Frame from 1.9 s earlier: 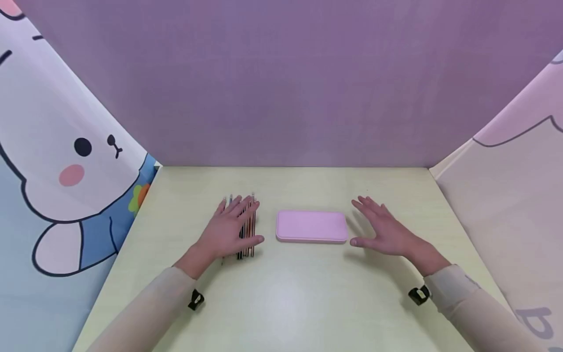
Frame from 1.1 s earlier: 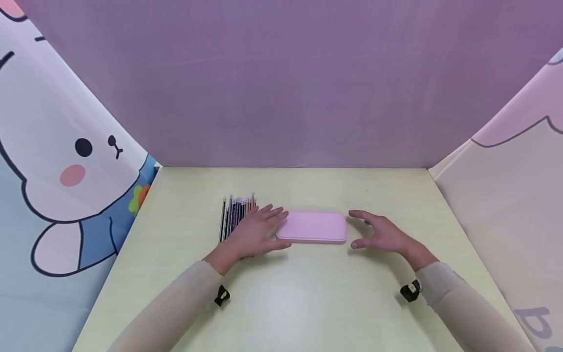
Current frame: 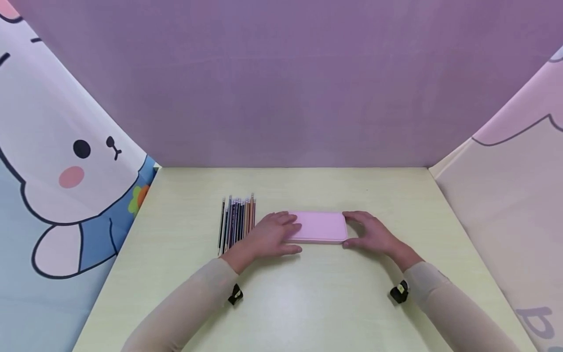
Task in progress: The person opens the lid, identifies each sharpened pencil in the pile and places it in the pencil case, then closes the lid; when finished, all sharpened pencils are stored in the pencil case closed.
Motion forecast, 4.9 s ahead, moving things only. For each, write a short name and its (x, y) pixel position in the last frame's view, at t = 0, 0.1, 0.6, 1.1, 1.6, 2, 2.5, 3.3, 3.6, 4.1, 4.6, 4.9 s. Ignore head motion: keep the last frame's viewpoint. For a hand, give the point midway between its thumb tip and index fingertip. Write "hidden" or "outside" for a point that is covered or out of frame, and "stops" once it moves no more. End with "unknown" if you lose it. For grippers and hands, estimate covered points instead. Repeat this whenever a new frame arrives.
left hand: (300, 238) (300, 237) (305, 236) (310, 233) (314, 232) (315, 230) (318, 224) (310, 231) (311, 229) (311, 215) (306, 205) (298, 198)

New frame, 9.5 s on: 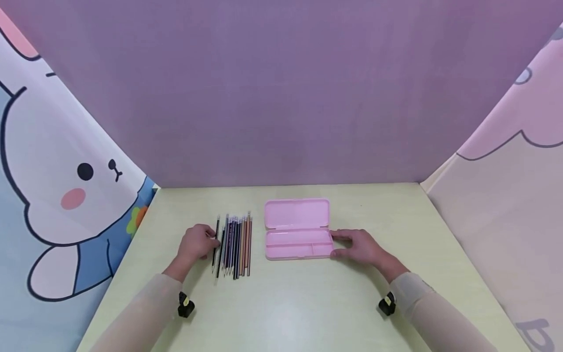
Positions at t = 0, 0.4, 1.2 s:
black pencil: (216, 242) (212, 243) (243, 223)
left hand: (214, 241) (211, 239) (243, 221)

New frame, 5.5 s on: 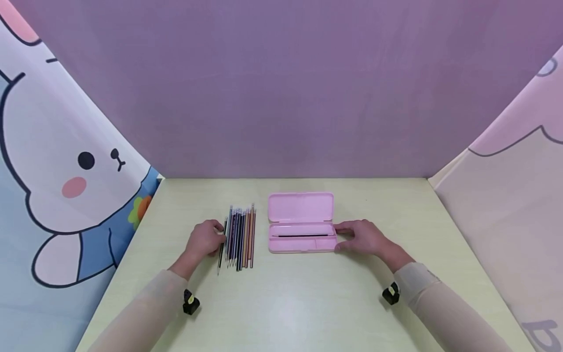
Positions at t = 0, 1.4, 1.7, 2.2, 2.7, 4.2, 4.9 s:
dark green pencil: (222, 245) (214, 239) (214, 231) (253, 218) (289, 215) (309, 229) (302, 235)
left hand: (221, 235) (216, 231) (218, 221) (258, 215) (292, 216) (311, 226) (243, 216)

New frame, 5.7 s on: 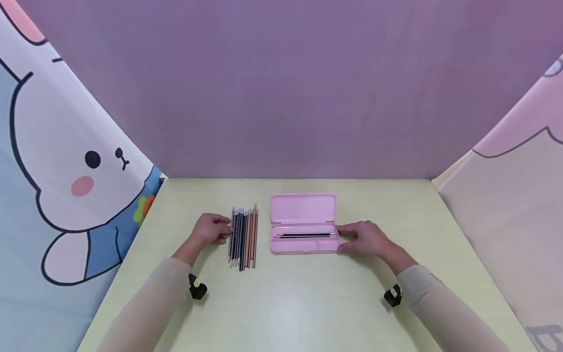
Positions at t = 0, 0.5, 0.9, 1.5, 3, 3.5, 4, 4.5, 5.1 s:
gray-blue pencil: (230, 235) (230, 234) (226, 233) (223, 224) (305, 230) (309, 233) stops
left hand: (229, 225) (228, 226) (226, 226) (224, 217) (303, 230) (307, 234) (309, 233) (272, 224) (229, 226)

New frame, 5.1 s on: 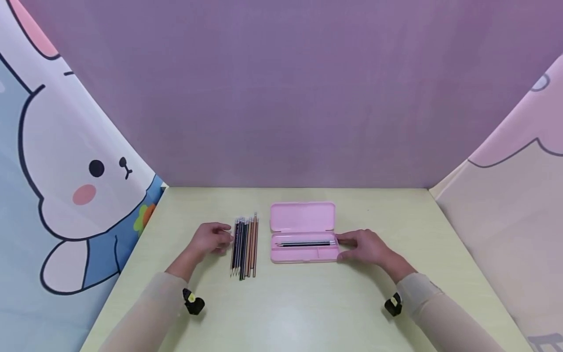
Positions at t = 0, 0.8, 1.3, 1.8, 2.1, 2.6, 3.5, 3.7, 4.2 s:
reddish-brown pencil: (233, 248) (231, 248) (230, 247) (228, 247) (226, 245) (232, 228) (302, 236) (305, 239) (309, 240)
left hand: (229, 234) (232, 238) (230, 238) (229, 239) (227, 236) (238, 221) (303, 236) (309, 238) (310, 241)

